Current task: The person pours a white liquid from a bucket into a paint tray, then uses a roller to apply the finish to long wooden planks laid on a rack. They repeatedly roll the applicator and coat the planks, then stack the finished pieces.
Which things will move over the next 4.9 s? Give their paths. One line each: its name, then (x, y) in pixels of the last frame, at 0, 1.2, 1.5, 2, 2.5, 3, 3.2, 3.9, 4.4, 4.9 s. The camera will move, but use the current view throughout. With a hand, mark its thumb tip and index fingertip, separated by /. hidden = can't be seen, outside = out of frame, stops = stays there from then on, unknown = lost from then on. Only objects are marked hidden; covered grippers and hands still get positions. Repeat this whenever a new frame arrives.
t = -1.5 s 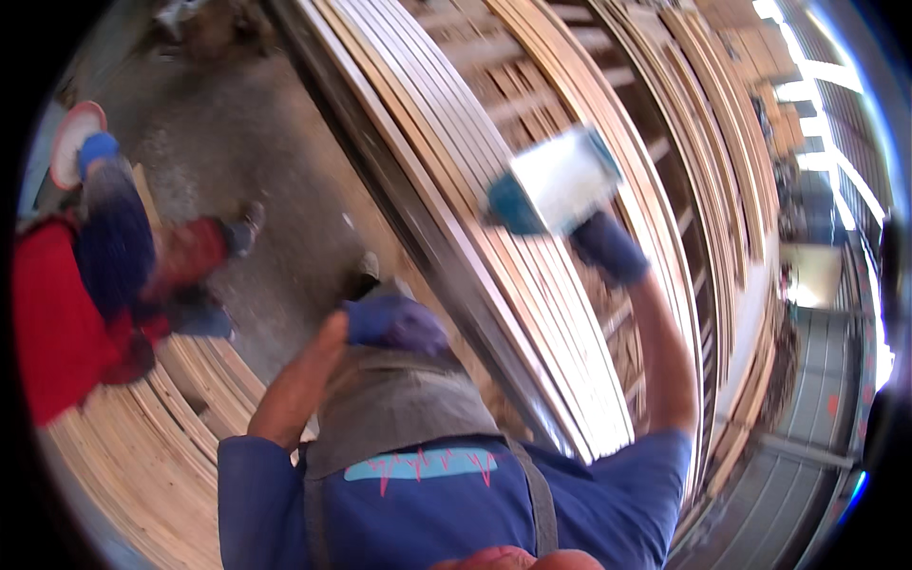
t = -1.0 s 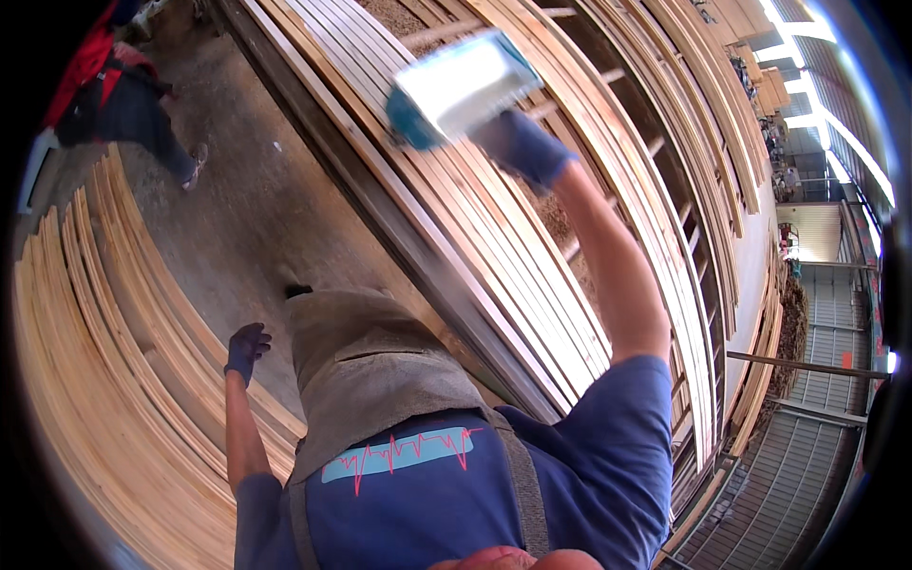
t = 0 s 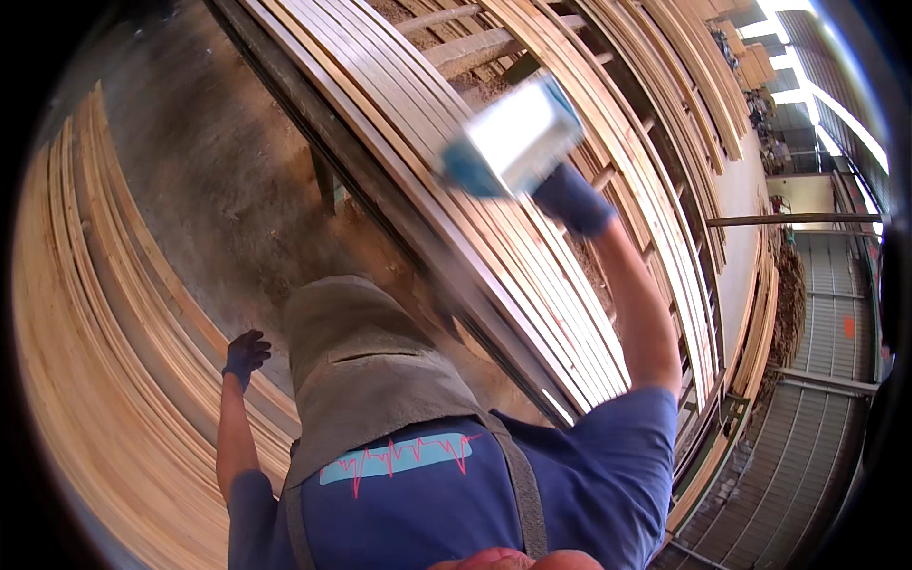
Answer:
teal glue roller applicator with tray: (510, 138) (665, 459) (658, 455) (672, 483) (666, 503) (641, 475) (640, 480) (671, 497) (665, 500) (663, 493)
left hand: (252, 329)/(262, 335) (459, 498)/(460, 495) (481, 520)/(479, 520) (524, 524)/(521, 523) (532, 532)/(527, 530) (519, 527)/(517, 523) (516, 528)/(510, 523) (542, 526)/(537, 524) (535, 530)/(530, 528) (524, 527)/(522, 525)
right hand: (519, 170)/(507, 150) (658, 474)/(668, 454) (658, 465)/(657, 452) (670, 493)/(674, 481) (665, 513)/(665, 508) (652, 471)/(650, 467) (648, 476)/(647, 473) (668, 506)/(669, 502) (660, 511)/(663, 503) (658, 503)/(659, 498)

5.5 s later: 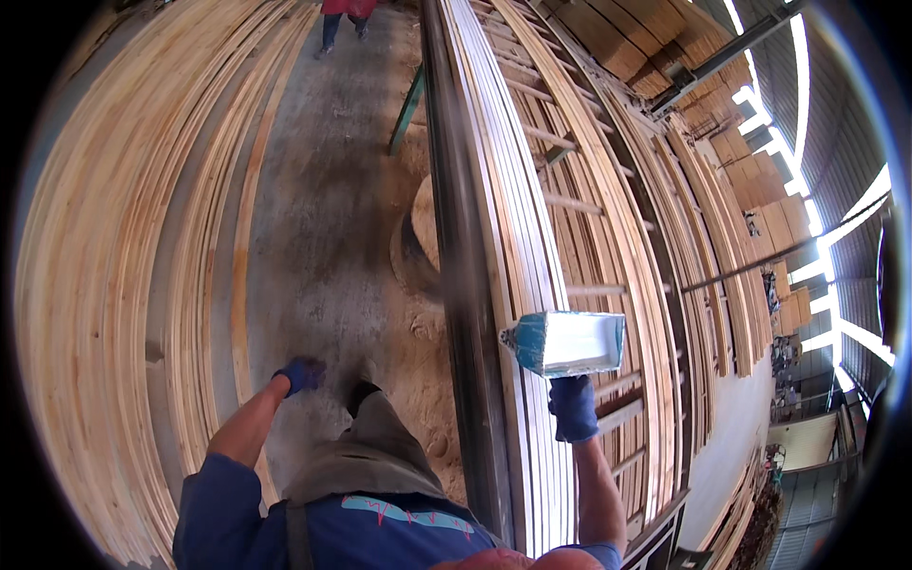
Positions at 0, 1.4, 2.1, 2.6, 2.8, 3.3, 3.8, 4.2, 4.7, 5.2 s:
teal glue roller applicator with tray: (567, 343) outside outside outside outside outside outside outside stops
left hand: (324, 365)/(323, 369) (365, 59)/(363, 64) (366, 10)/(366, 14) (347, 9)/(347, 12) outside outside outside outside outside outside
right hand: (554, 388)/(551, 378) (467, 10)/(467, 13) outside outside outside outside outside outside outside outside

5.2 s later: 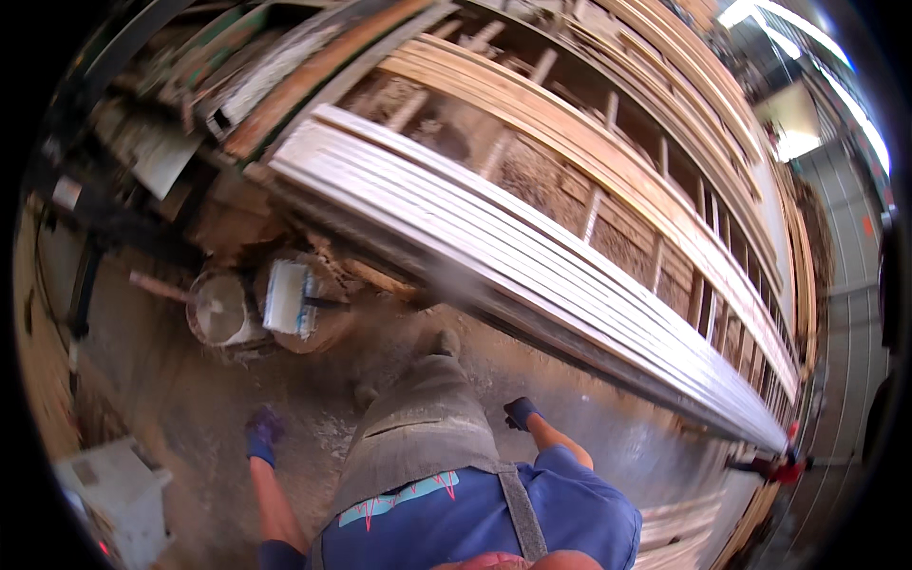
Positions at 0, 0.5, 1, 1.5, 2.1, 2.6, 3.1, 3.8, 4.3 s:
metal scraper knife: hidden hidden hidden hidden hidden hidden hidden (307, 83) (469, 57)
left hand: (261, 409)/(270, 408) (215, 194)/(222, 189) (282, 86)/(292, 92) (401, 54)/(394, 48) (411, 43)/(413, 39) (230, 149)/(236, 159) (276, 310)/(272, 316) (288, 88)/(297, 83) (398, 66)/(389, 58)
right hand: (498, 403)/(500, 412) (537, 416)/(537, 426) (550, 174)/(550, 171) (553, 168)/(562, 164) (558, 164)/(567, 163) (566, 167)/(575, 168) (595, 157)/(599, 162) (324, 86)/(319, 64) (482, 76)/(482, 73)

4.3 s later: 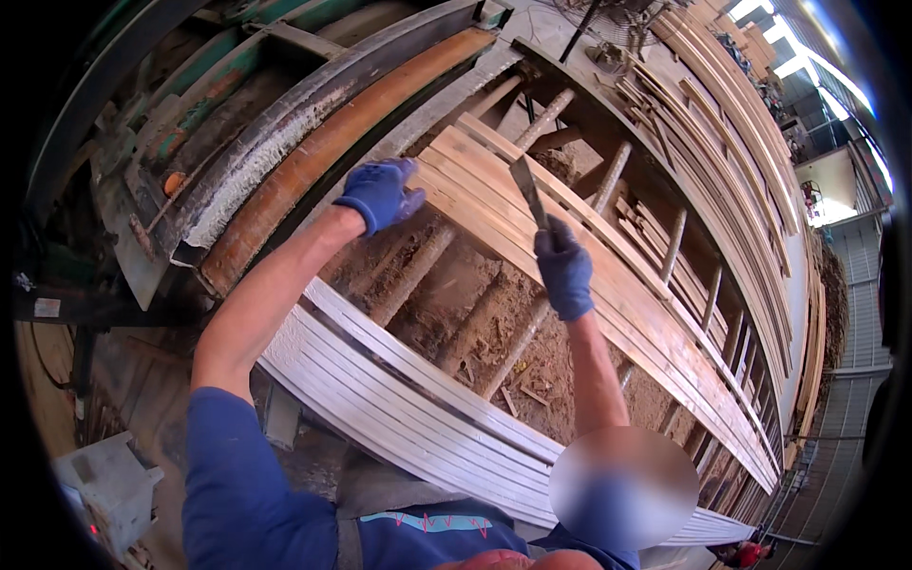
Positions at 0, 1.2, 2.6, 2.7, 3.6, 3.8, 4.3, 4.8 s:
metal scraper knife: (529, 192) (388, 190) hidden hidden hidden hidden hidden hidden
bunch of long white-edged planks: (449, 409) (449, 409) (449, 409) (449, 409) (525, 431) (579, 392) (592, 386) (537, 326)
left hand: (424, 196)/(415, 172) (258, 202)/(255, 192) (278, 400)/(277, 395) (272, 403)/(270, 399) (267, 175)/(282, 170) (339, 123)/(345, 135) (338, 108)/(356, 119) (369, 133)/(383, 143)
right hand: (539, 233)/(541, 221) (425, 207)/(423, 195) (560, 305)/(572, 295) (581, 309)/(592, 305) (649, 404)/(653, 395) (612, 438)/(616, 430) (558, 403)/(547, 404) (585, 397)/(567, 392)

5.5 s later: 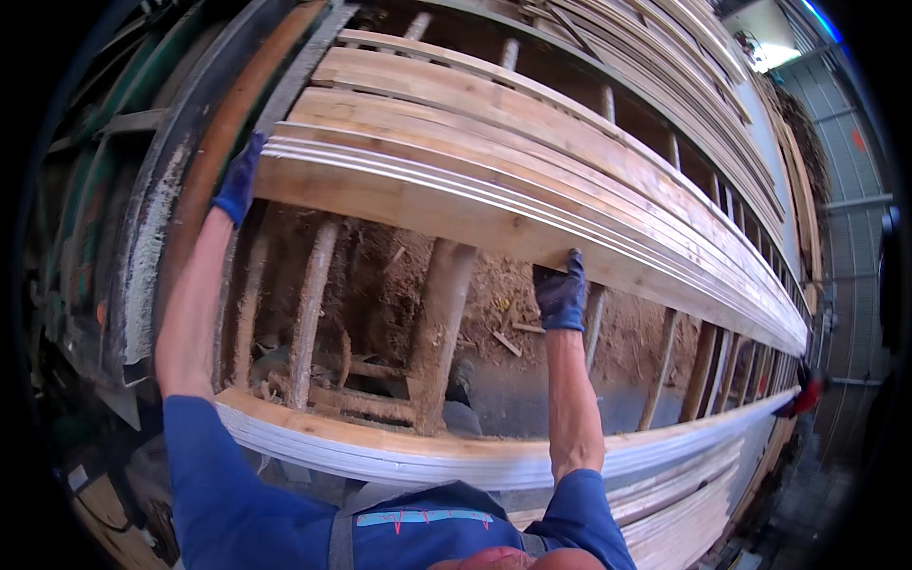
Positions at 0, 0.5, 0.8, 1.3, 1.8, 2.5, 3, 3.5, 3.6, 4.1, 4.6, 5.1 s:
bunch of long white-edged planks: (513, 207) (504, 180) (458, 278) (476, 219) (461, 272) (517, 193) stops
bunch of long white-edged planks: (477, 460) (477, 460) (477, 460) (477, 460) (477, 460) (477, 460) (520, 460) (523, 376) (511, 376) (458, 307) (462, 297) (444, 344)
left hand: (252, 142)/(260, 135) (260, 138)/(262, 137) (230, 270)/(228, 261) (274, 210)/(256, 199) (269, 314)/(238, 272) (164, 324)/(176, 299) (170, 379)/(191, 346) (193, 253)/(215, 238) (193, 243)/(222, 227) (210, 246)/(223, 229) (212, 263)/(219, 246) (240, 321)/(225, 296)
right hand: (574, 252)/(566, 246) (604, 256)/(587, 241) (583, 343)/(555, 333) (565, 296)/(546, 298) (554, 351)/(537, 364) (569, 251)/(550, 266) (550, 253)/(540, 261) (563, 478)/(549, 464) (544, 457)/(536, 443) (577, 371)/(564, 351) (586, 356)/(572, 335) (575, 386)/(558, 373)

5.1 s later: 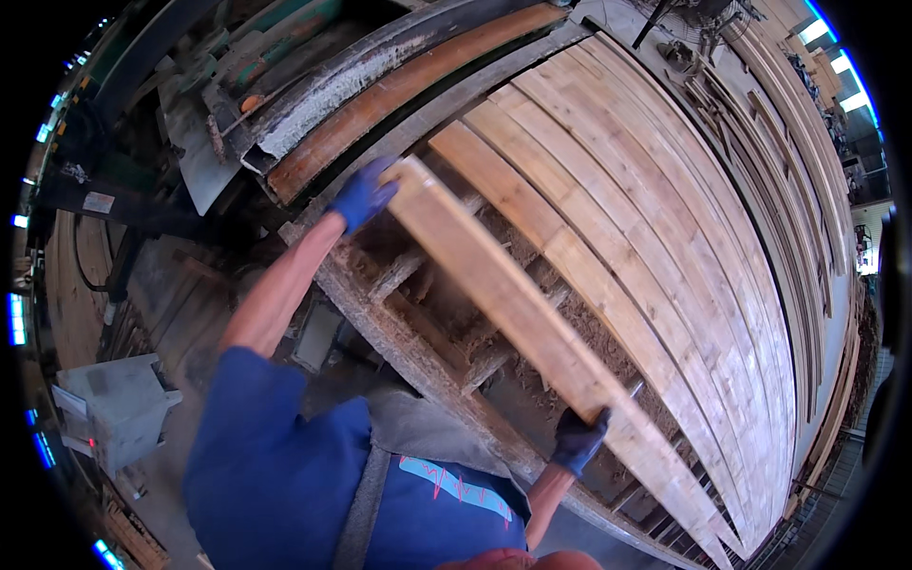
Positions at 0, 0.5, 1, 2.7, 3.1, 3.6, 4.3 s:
bunch of long white-edged planks: (534, 313) (560, 295) (558, 295) (543, 369) (543, 369) hidden hidden
left hand: (395, 184)/(394, 159) (411, 170)/(402, 153) (412, 173)/(405, 151) (491, 409)/(486, 394) (277, 486)/(283, 484) (304, 500)/(312, 497) (178, 520)/(178, 513)
right hand: (611, 410)/(602, 394) (619, 398)/(593, 390) (612, 397)/(586, 390) (562, 430)/(563, 418) (387, 409)/(384, 405) (311, 373)/(321, 371) (170, 517)/(181, 523)

